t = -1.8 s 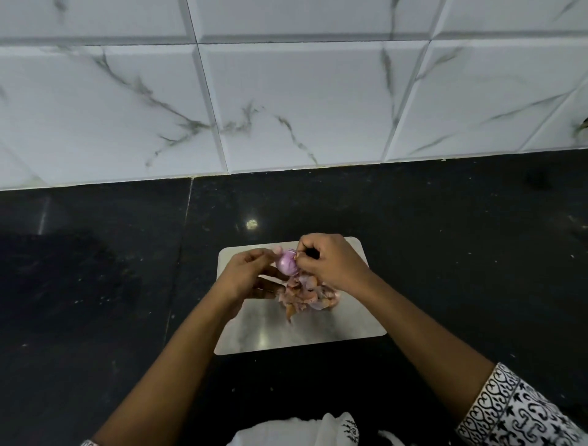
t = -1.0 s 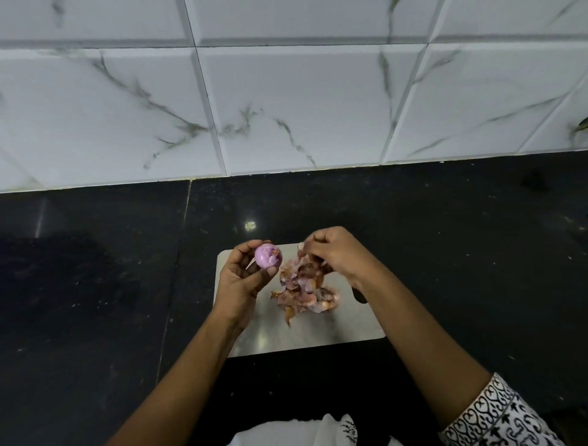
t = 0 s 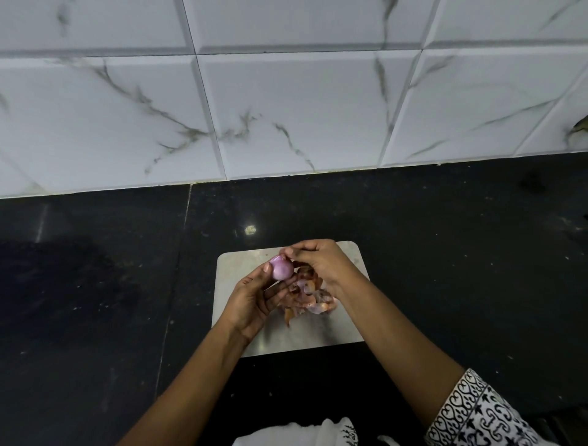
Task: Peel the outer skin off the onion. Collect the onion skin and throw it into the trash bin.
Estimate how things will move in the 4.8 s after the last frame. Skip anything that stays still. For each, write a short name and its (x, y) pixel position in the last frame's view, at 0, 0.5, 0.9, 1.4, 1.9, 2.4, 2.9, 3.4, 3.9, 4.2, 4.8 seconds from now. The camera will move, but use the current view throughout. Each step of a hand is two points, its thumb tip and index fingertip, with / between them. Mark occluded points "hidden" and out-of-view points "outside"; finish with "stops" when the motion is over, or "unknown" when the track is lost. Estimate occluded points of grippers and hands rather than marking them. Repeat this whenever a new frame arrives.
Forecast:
small purple onion: (280, 268) (282, 266) (281, 263) (301, 269) (397, 264) stops
bunch of onion skins: (307, 294) (307, 294) (307, 294) (307, 294) (307, 294) (307, 294) (303, 292) (301, 288) (302, 296) (296, 295) (281, 289)
left hand: (271, 265)/(286, 259) (271, 263)/(287, 257) (270, 262)/(288, 258) (289, 268)/(300, 255) (256, 289)/(255, 273) (260, 287)/(255, 271) (259, 286)/(255, 271) (261, 258)/(264, 247) (274, 222)/(307, 228) (256, 226)/(276, 233) (225, 256)/(237, 268)
right hand: (284, 252)/(279, 251) (280, 255)/(278, 249) (308, 227)/(304, 250) (295, 282)/(297, 249) (394, 277)/(400, 252) (404, 272)/(412, 248) (310, 276)/(295, 257) (316, 257)/(302, 258) (279, 249)/(273, 247) (274, 262)/(264, 243) (287, 292)/(282, 281)

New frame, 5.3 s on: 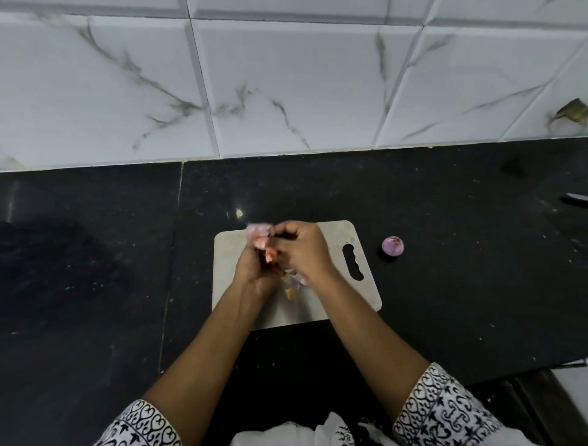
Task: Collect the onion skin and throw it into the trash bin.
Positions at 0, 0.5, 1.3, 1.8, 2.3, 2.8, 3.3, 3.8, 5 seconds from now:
bunch of onion skins: (264, 243) (263, 264) (246, 263) (246, 256) (240, 268) (219, 267) (211, 273) (209, 274) (212, 278)
left hand: (260, 226)/(278, 229) (237, 240)/(247, 243) (216, 239)/(231, 250) (228, 240)/(250, 240) (219, 249)/(236, 255) (198, 251)/(215, 250) (188, 255)/(207, 255) (187, 254)/(205, 256) (193, 257)/(209, 267)
right hand: (263, 242)/(264, 235) (288, 249)/(276, 239) (273, 277)/(266, 271) (249, 256)/(243, 249) (291, 262)/(280, 247) (265, 299)/(259, 290) (267, 280)/(266, 277) (257, 308)/(252, 302) (267, 286)/(262, 268)

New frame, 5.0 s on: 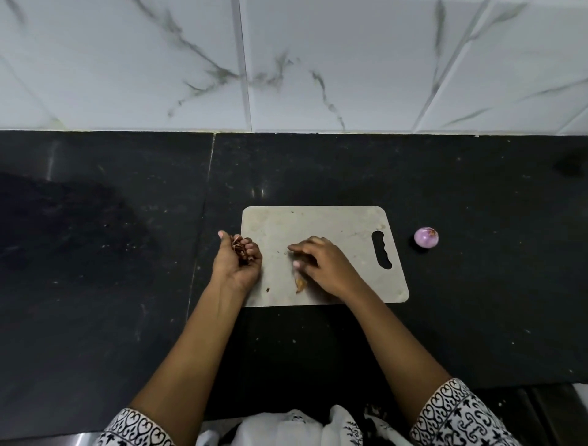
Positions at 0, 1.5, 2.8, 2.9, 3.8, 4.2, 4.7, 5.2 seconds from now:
bunch of onion skins: (241, 250) (229, 251) (306, 234) (319, 228) outside outside (390, 434) (390, 434)
left hand: (222, 228)/(238, 239) (207, 228)/(223, 238) (293, 214)/(309, 215) (310, 207)/(330, 204) outside outside (377, 422)/(383, 441) (406, 426)/(408, 423)
right hand: (294, 264)/(289, 245) (271, 291)/(264, 283) (318, 227)/(316, 221) (332, 218)/(333, 208) outside outside outside (416, 445)/(402, 434)

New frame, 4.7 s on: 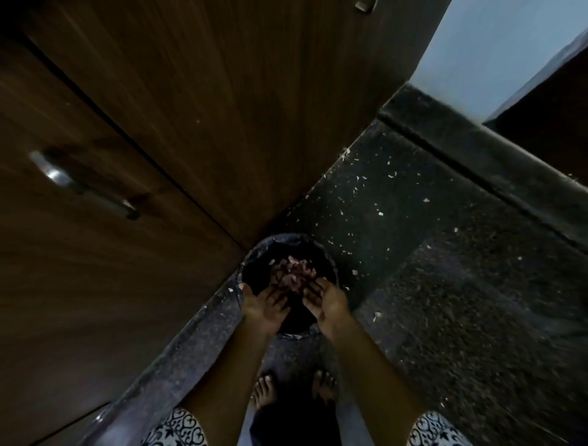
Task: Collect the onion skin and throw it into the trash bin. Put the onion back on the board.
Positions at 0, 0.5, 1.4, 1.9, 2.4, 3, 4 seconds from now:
left hand: (246, 281)/(277, 289) (264, 256)/(277, 250) (215, 298)/(177, 203) unknown
right hand: (317, 280)/(306, 277) (283, 265)/(274, 267) (250, 272)/(273, 183) unknown

